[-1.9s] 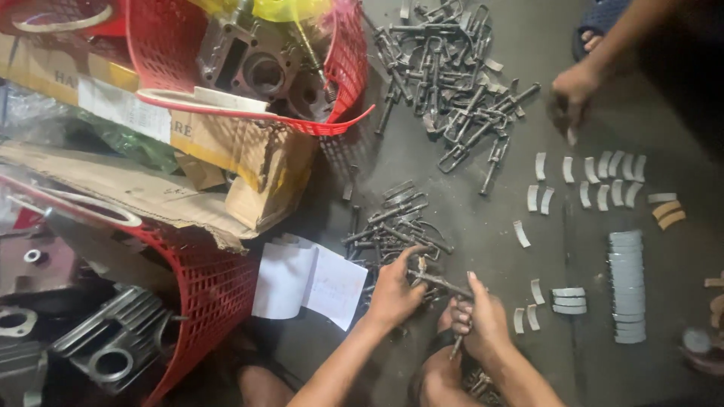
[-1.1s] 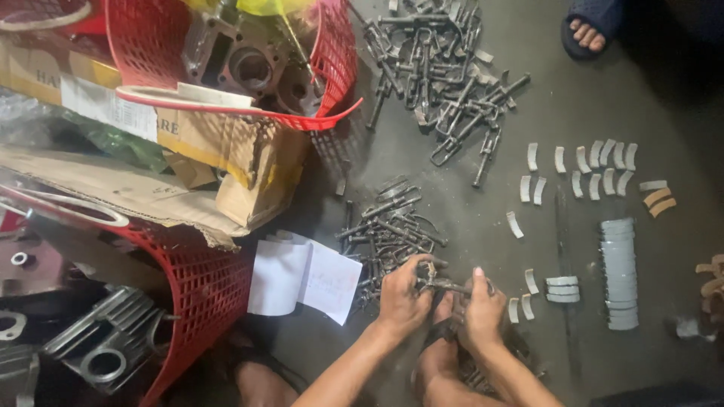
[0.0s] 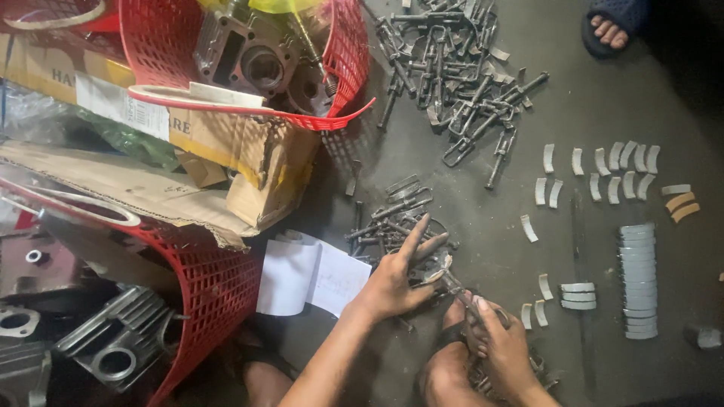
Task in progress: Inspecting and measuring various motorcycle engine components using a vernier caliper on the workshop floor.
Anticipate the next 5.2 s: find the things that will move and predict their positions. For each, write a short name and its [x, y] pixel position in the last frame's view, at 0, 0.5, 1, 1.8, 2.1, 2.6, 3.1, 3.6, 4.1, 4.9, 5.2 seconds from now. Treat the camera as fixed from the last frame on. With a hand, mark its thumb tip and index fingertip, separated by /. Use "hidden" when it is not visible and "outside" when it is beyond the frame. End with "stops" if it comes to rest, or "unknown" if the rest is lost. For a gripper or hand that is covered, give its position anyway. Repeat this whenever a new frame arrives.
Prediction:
metal T-handle socket wrench: [476, 308] [480, 307] [484, 313] hidden hidden [611, 304] [603, 292] [536, 275] [485, 256] [537, 280] [531, 282]
metal screw clamp with curved shoe: hidden hidden hidden [370, 224] [374, 210] [387, 219] [446, 233] [433, 218] [440, 216] [453, 220] [452, 220]
curved grey and tan lining pad: [577, 287] [577, 287] [577, 287] [577, 287] [577, 287] [577, 287] [577, 287] [511, 253] [468, 234] [539, 228] [539, 228]
left hand: [436, 287]/[422, 211] [436, 289]/[425, 212] [447, 287]/[432, 225] [352, 239]/[346, 223] [367, 221]/[362, 210] [341, 201]/[345, 193] [439, 218]/[445, 219] [436, 211]/[436, 209] [446, 213]/[444, 206] [457, 218]/[457, 210] [458, 219]/[456, 210]
right hand: [482, 304]/[464, 303] [486, 306]/[469, 310] [489, 317]/[481, 315] [464, 293]/[472, 298] [462, 296]/[471, 299] [597, 303]/[607, 296] [594, 296]/[595, 278] [524, 276]/[532, 259] [476, 252]/[486, 240] [520, 282]/[544, 271] [525, 291]/[538, 284]

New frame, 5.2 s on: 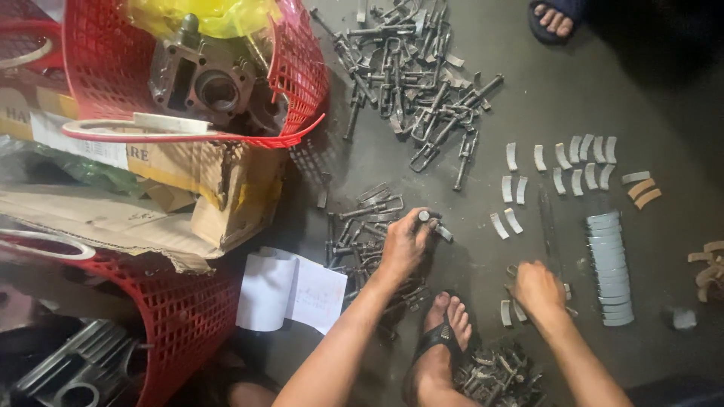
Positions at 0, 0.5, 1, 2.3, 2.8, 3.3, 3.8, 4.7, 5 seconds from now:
metal T-handle socket wrench: [516, 274] [490, 233] [475, 258] [428, 168] [473, 254] [460, 251] [458, 246] [466, 238] [480, 252]
metal screw clamp with curved shoe: [429, 222] [430, 222] [427, 220] [427, 228] [432, 225] [438, 228] [440, 227] [437, 231] [446, 231]
curved grey and tan lining pad: hidden [461, 230] [450, 237] [442, 231] [446, 233] hidden hidden hidden [442, 223]
curved dark metal backing strip: hidden hidden hidden [403, 168] [449, 238] [447, 234] [446, 234] [439, 229] [446, 228]
left hand: [433, 221]/[430, 212] [432, 221]/[431, 213] [431, 221]/[431, 214] [426, 234]/[427, 219] [435, 227]/[435, 216] [443, 230]/[435, 224] [437, 231]/[436, 218] [449, 245]/[421, 197] [450, 242]/[416, 200]
right hand: [511, 284]/[523, 275] [466, 237]/[472, 230] [461, 254]/[468, 244] [414, 172]/[430, 158] [464, 255]/[469, 245] [459, 256]/[456, 236] [448, 248]/[452, 233] [453, 237]/[459, 223] [465, 244]/[475, 234]

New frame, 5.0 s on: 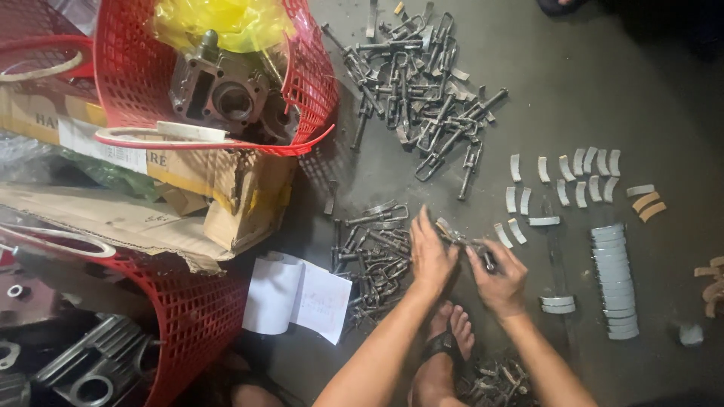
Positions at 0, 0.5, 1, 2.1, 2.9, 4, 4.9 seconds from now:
metal T-handle socket wrench: [485, 258] [496, 271] [460, 312] outside outside outside outside
metal screw clamp with curved shoe: [451, 235] [448, 240] [416, 282] outside outside outside outside
curved grey and tan lining pad: [447, 230] [441, 231] [423, 271] outside outside [307, 405] outside
curved dark metal backing strip: [451, 233] [450, 238] [420, 278] outside outside outside outside
left hand: [456, 247]/[422, 205] [449, 242]/[432, 219] [419, 309]/[408, 255] outside outside/[320, 406] outside/[283, 382] outside/[272, 387]
right hand: [470, 250]/[480, 240] [484, 265]/[487, 258] [434, 286]/[434, 283] outside/[349, 397] outside/[357, 392] outside outside

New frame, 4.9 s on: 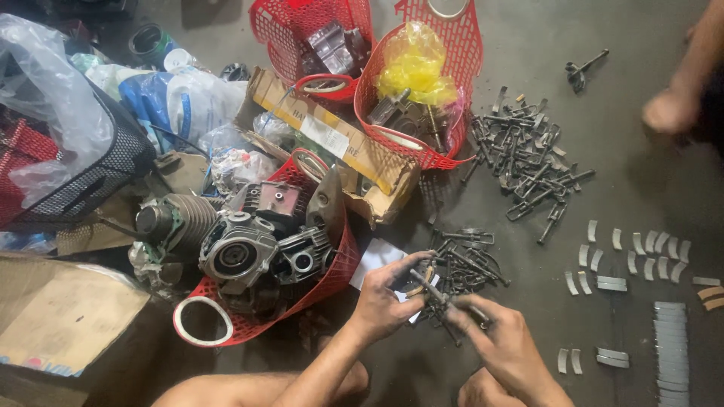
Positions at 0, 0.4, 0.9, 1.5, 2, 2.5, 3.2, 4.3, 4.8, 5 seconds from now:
metal T-handle socket wrench: [466, 317] [468, 317] [470, 313] [476, 325] [474, 325] [473, 321] [468, 327] [477, 302] [476, 311] [471, 317]
left hand: [422, 297]/[428, 255] [423, 293]/[430, 255] [422, 297]/[429, 256] [425, 305]/[429, 263] [429, 309]/[429, 256] [416, 302]/[413, 281] [423, 311]/[427, 269] [431, 306]/[425, 282] [422, 298]/[418, 267] [419, 300]/[419, 266]
right hand: [452, 316]/[455, 303] [446, 318]/[458, 314] [456, 310]/[456, 304] [460, 308]/[456, 325] [466, 303]/[461, 323] [465, 301]/[477, 325] [457, 308]/[455, 324] [484, 286]/[486, 291] [485, 289]/[472, 311] [477, 297]/[471, 323]

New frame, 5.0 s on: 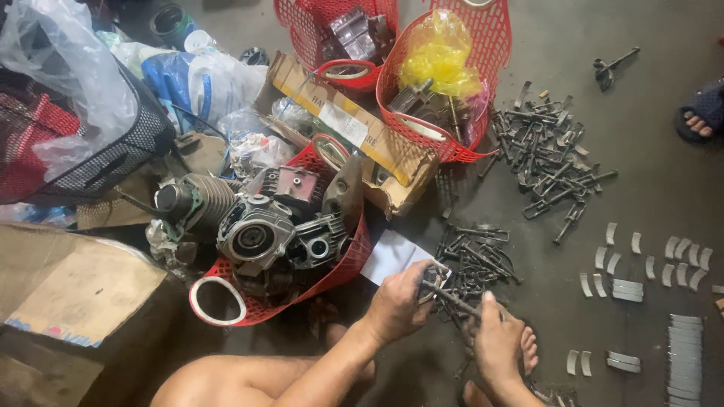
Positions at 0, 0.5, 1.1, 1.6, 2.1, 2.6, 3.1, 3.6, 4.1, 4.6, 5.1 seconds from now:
metal T-handle socket wrench: [480, 315] [489, 316] [488, 314] [469, 345] [470, 346] [472, 342] [500, 310] [499, 309] [489, 311] [482, 314] [477, 316]
metal screw clamp with curved shoe: [434, 287] [443, 274] [448, 274] [430, 291] [429, 290] [430, 288] [458, 265] [460, 267] [452, 264] [447, 265] [453, 262]
curved grey and tan lining pad: [436, 282] [438, 281] [442, 283] [428, 287] [428, 287] [427, 285] [453, 270] [452, 270] [447, 269] [441, 270] [444, 262]
curved dark metal backing strip: [439, 285] [442, 284] [444, 286] [431, 293] [431, 292] [431, 291] [455, 273] [454, 274] [450, 272] [443, 273] [446, 265]
left hand: [430, 295]/[432, 262] [438, 301]/[435, 243] [442, 297]/[443, 254] [437, 296]/[417, 232] [436, 290]/[403, 225] [439, 290]/[404, 224] [436, 291]/[431, 254] [438, 287]/[429, 268] [432, 280]/[426, 264] [425, 278]/[421, 263] [434, 275]/[422, 254]
right hand: [487, 296]/[480, 321] [497, 296]/[493, 314] [495, 294]/[494, 319] [464, 348]/[478, 334] [464, 344]/[477, 335] [468, 338]/[481, 330] [511, 292]/[507, 315] [509, 293]/[504, 315] [500, 296]/[495, 324] [490, 294]/[481, 320] [485, 299]/[480, 332]

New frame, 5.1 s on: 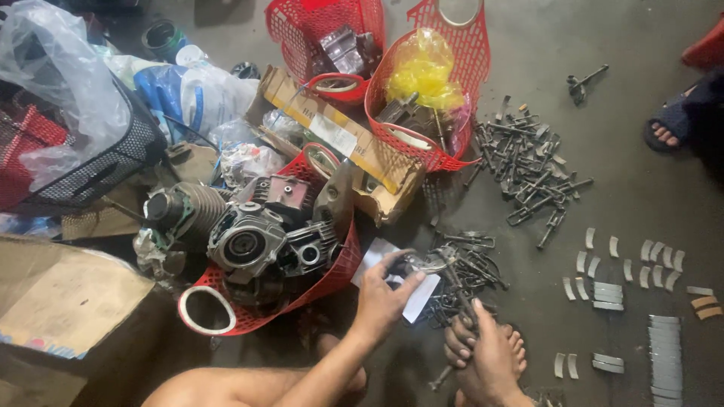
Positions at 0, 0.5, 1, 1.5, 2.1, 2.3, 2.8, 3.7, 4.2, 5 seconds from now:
metal T-handle socket wrench: [468, 319] [448, 337] [456, 324] [640, 283] [573, 271] [576, 257] [568, 260] [541, 330] hidden hidden
metal screw clamp with curved shoe: [443, 267] [447, 282] [446, 299] [473, 291] [529, 271] [528, 274] [528, 277] [547, 302] hidden hidden
curved grey and tan lining pad: [434, 267] [436, 272] [458, 278] [479, 284] [531, 265] [530, 268] [529, 272] [546, 300] hidden hidden
curved dark metal backing strip: [437, 270] [439, 276] [457, 282] [475, 288] [527, 267] [527, 270] [526, 274] [545, 302] hidden hidden
left hand: [425, 280]/[413, 259] [461, 304]/[463, 306] [455, 306]/[449, 285] [463, 304]/[466, 288] [519, 282]/[514, 283] [517, 283]/[511, 285] [513, 288]/[509, 289] [545, 316]/[545, 314] [496, 285]/[494, 278] [475, 245]/[474, 234]
right hand: [475, 303]/[472, 335] [469, 321]/[451, 313] [459, 320]/[461, 314] [651, 277]/[625, 270] [566, 268]/[570, 262] [566, 253]/[569, 250] [558, 255]/[561, 250] [537, 318]/[539, 320] [516, 343]/[525, 352] [514, 347]/[524, 349]

